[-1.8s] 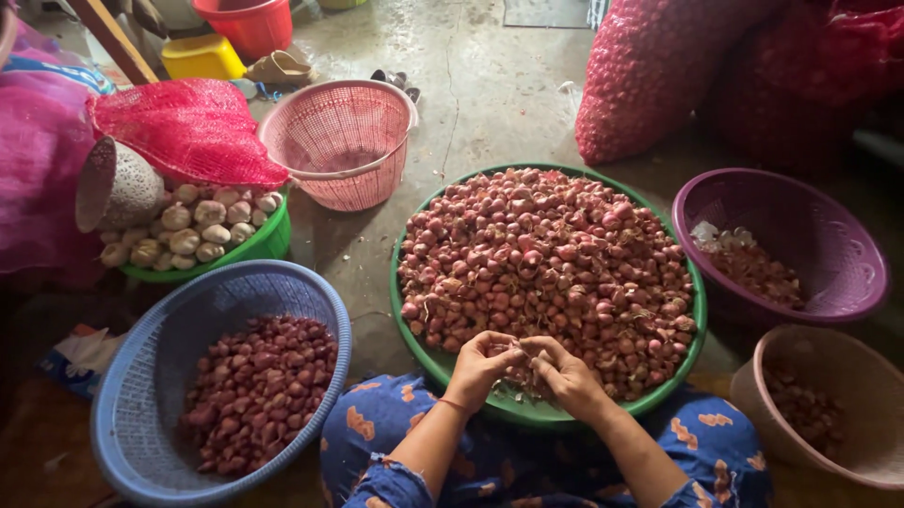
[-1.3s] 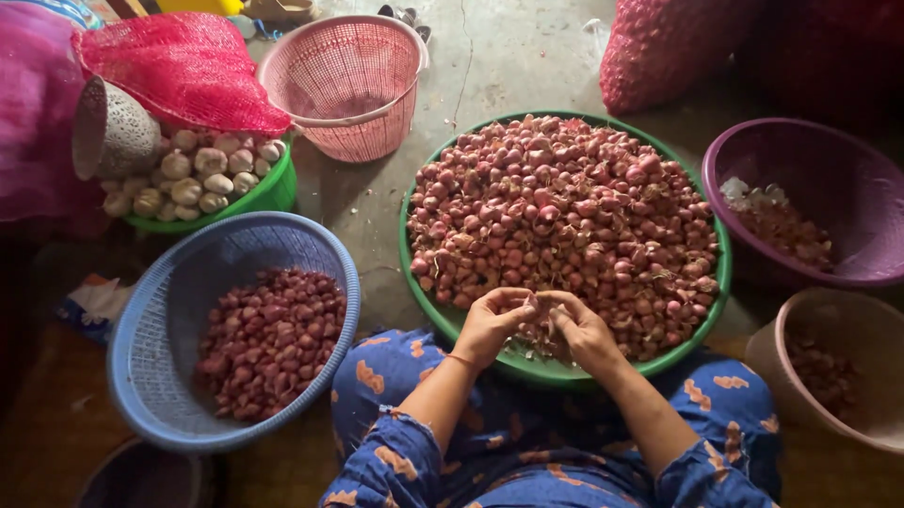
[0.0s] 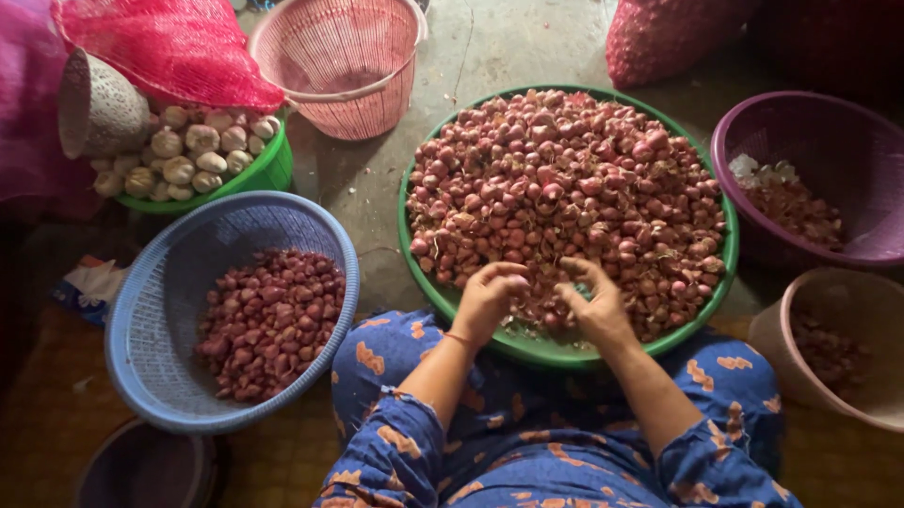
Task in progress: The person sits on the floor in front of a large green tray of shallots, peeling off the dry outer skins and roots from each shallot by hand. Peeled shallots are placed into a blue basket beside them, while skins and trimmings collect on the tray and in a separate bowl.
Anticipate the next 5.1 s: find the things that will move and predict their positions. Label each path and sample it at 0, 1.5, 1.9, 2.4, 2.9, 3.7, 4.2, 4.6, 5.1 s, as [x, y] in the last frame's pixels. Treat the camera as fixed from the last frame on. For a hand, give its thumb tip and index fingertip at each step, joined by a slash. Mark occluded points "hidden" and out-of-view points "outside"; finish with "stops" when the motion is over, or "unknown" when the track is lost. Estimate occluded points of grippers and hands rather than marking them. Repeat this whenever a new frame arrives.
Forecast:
small knife with teal handle: [579, 286] [580, 277] [577, 295] [558, 297] [544, 301] [546, 300] [545, 299] [554, 307] [567, 293]
small red shallot: hidden hidden hidden [533, 294] [534, 290] [536, 293] [532, 289] [535, 284] [516, 281]
left hand: [515, 281]/[520, 273] [386, 268]/[377, 257] [505, 275]/[511, 273] [530, 290]/[526, 291] [529, 292]/[528, 289] [530, 294]/[530, 291] [527, 293]/[524, 284] [522, 290]/[526, 283] [511, 282]/[518, 275]
right hand: [564, 288]/[565, 266] [564, 290]/[561, 273] [568, 304]/[563, 283] [539, 305]/[537, 296] [547, 308]/[538, 289] [548, 302]/[538, 291] [545, 297]/[534, 284] [557, 299]/[542, 283] [566, 296]/[555, 291]

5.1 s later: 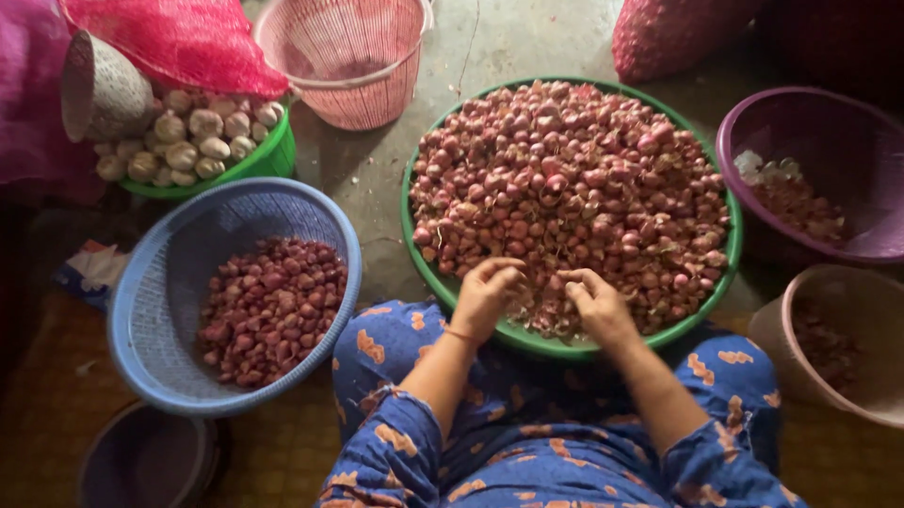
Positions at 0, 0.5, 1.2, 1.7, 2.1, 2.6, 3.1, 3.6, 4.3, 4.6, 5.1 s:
small knife with teal handle: [568, 286] [528, 275] [575, 274] [545, 283] [554, 288] [562, 298] [571, 314] [567, 289] stops
small red shallot: hidden hidden [542, 273] [537, 273] [545, 281] [534, 280] [508, 273] hidden hidden hidden hidden
left hand: [512, 275]/[519, 268] [498, 258]/[504, 263] [529, 273]/[528, 270] [532, 275]/[529, 275] [541, 287]/[540, 282] [535, 288]/[526, 269] [508, 269]/[511, 259] [525, 277]/[528, 274] [513, 284]/[522, 279] [535, 288]/[532, 282] [539, 282]/[538, 275]
right hand: [567, 289]/[556, 284] [533, 287]/[533, 266] [558, 273]/[559, 253] [547, 285]/[539, 275] [555, 281]/[546, 280] [562, 285]/[550, 273] [558, 322]/[557, 301] [548, 287]/[553, 257] [575, 292]/[567, 276] [551, 298]/[556, 286] [561, 287]/[553, 266]

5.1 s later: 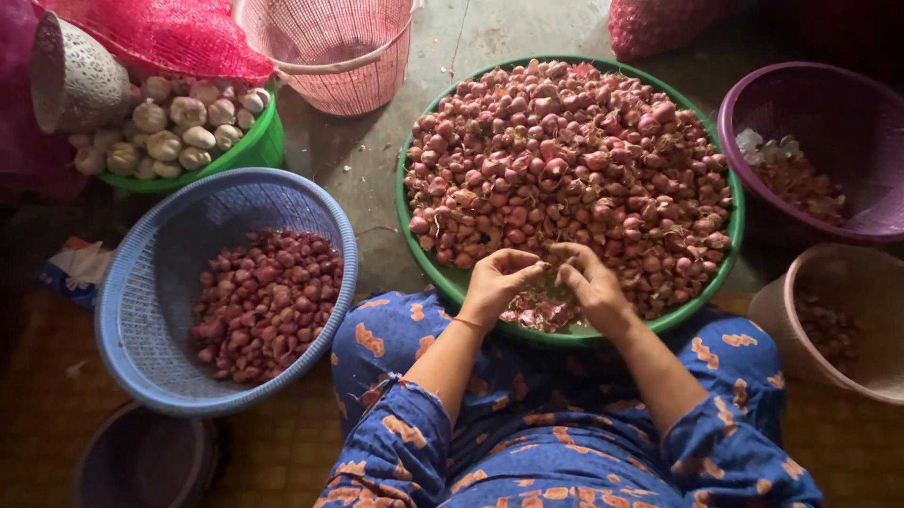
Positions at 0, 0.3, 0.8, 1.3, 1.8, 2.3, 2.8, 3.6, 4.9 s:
small knife with teal handle: [562, 275] [549, 275] [609, 260] [578, 275] [585, 268] [577, 268] [554, 281] [565, 264] [562, 269]
small red shallot: [542, 265] [542, 268] [500, 275] hidden hidden hidden hidden hidden hidden
small red shallot: hidden hidden hidden [551, 273] [551, 272] [554, 277] [547, 275] [513, 264] hidden
left hand: [538, 268]/[537, 261] [537, 269]/[537, 263] [503, 247]/[510, 253] [543, 273]/[542, 276] [542, 273]/[543, 271] [549, 280]/[550, 274] [544, 277]/[539, 273] [507, 252]/[510, 257] [539, 267]/[539, 274]
right hand: [560, 273]/[552, 252] [555, 282]/[552, 262] [591, 260]/[590, 246] [558, 279]/[559, 253] [563, 273]/[560, 259] [559, 270]/[557, 272] [558, 283]/[549, 271] [567, 270]/[563, 245] [548, 274]/[549, 248]

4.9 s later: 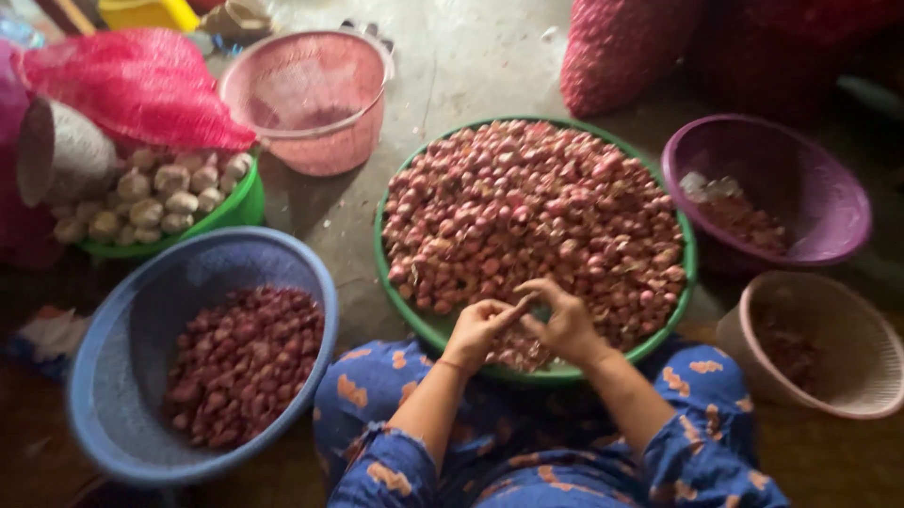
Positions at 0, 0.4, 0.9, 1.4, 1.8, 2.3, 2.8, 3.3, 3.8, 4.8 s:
small knife with teal handle: [538, 309] [581, 297] [571, 310] [563, 307] [536, 320] [547, 315] [539, 317] [542, 312] [519, 312] [519, 320]
small red shallot: hidden hidden [533, 314] [533, 316] [526, 312] [518, 309] [523, 313] [518, 310] [512, 308] [489, 311]
left hand: [516, 309]/[517, 315] [510, 308]/[517, 309] [519, 312]/[523, 313] [526, 319]/[527, 316] [523, 316]/[522, 313] [513, 302]/[512, 309] [522, 309]/[521, 312] [517, 308]/[517, 309] [511, 308]/[508, 308] [486, 305]/[495, 303]
right hand: [525, 315]/[523, 290] [571, 306]/[565, 286] [551, 322]/[549, 310] [545, 306]/[546, 291] [540, 318]/[529, 313] [527, 320]/[529, 314] [527, 319]/[521, 288] [525, 310]/[524, 305] [520, 316]/[514, 307] [507, 318]/[505, 302]

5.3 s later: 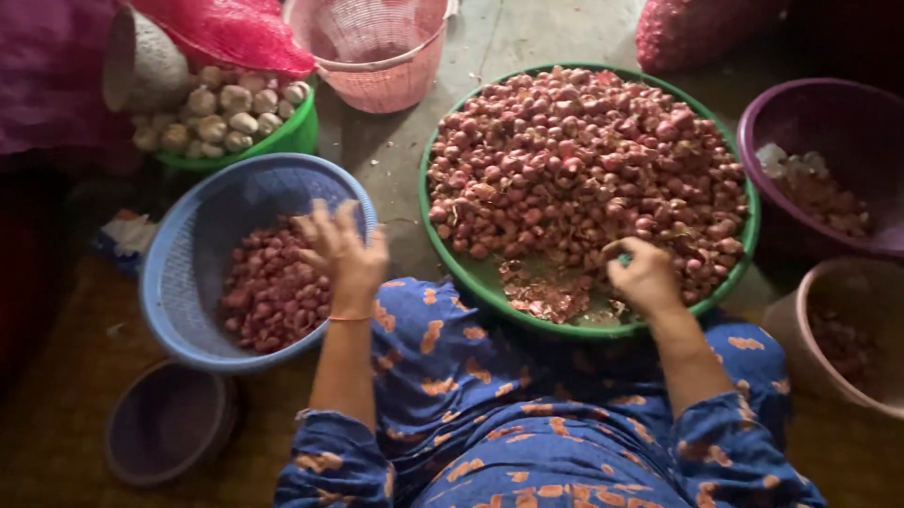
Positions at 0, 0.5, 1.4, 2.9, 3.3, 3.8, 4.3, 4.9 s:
small knife with teal handle: [621, 258] [594, 264] [567, 273] [576, 281] [569, 274] [573, 283] [570, 280] [603, 243]
small red shallot: hidden [574, 264] [556, 265] [552, 264] [555, 265] [554, 264] [554, 266] hidden
left hand: [381, 231]/[353, 206] [569, 272]/[566, 261] [551, 268]/[554, 256] [550, 269]/[549, 265] [550, 270]/[551, 257] [546, 268]/[549, 254] [548, 268]/[551, 263] [554, 266]/[557, 252]
right hand: [611, 258]/[607, 247] [573, 263]/[569, 257] [575, 271]/[560, 262] [582, 267]/[571, 265] [571, 271]/[559, 260] [577, 271]/[563, 258] [569, 275]/[559, 264] [581, 237]/[580, 234]

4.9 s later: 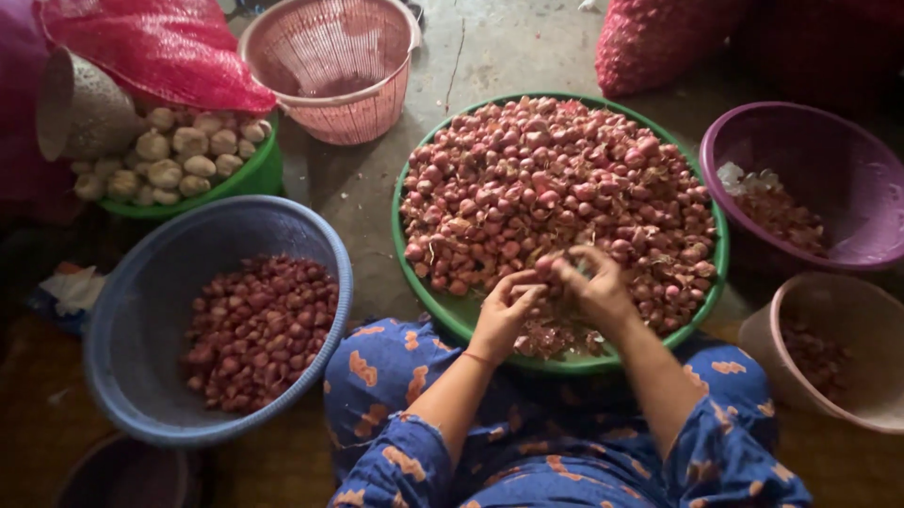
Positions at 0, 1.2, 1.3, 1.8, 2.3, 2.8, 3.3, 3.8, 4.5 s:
small knife with teal handle: [581, 268] [557, 285] [561, 297] [552, 298] [560, 304] [576, 307] [572, 303] [581, 299] [565, 308]
small red shallot: [548, 265] [543, 282] [541, 281] [542, 289] [544, 296] [537, 290] hidden hidden hidden
left hand: [533, 292]/[535, 277] [525, 287]/[533, 277] [529, 288]/[534, 278] [534, 294]/[538, 285] [539, 301]/[535, 298] [529, 295]/[539, 280] [525, 294]/[532, 292] [548, 312]/[549, 298] [542, 306]/[533, 297]
right hand: [558, 263]/[557, 260] [560, 294]/[552, 265] [564, 294]/[550, 267] [554, 307]/[543, 291] [550, 302]/[548, 301] [581, 287]/[562, 276] [545, 312]/[547, 282] [556, 303]/[555, 292] [565, 294]/[549, 283]

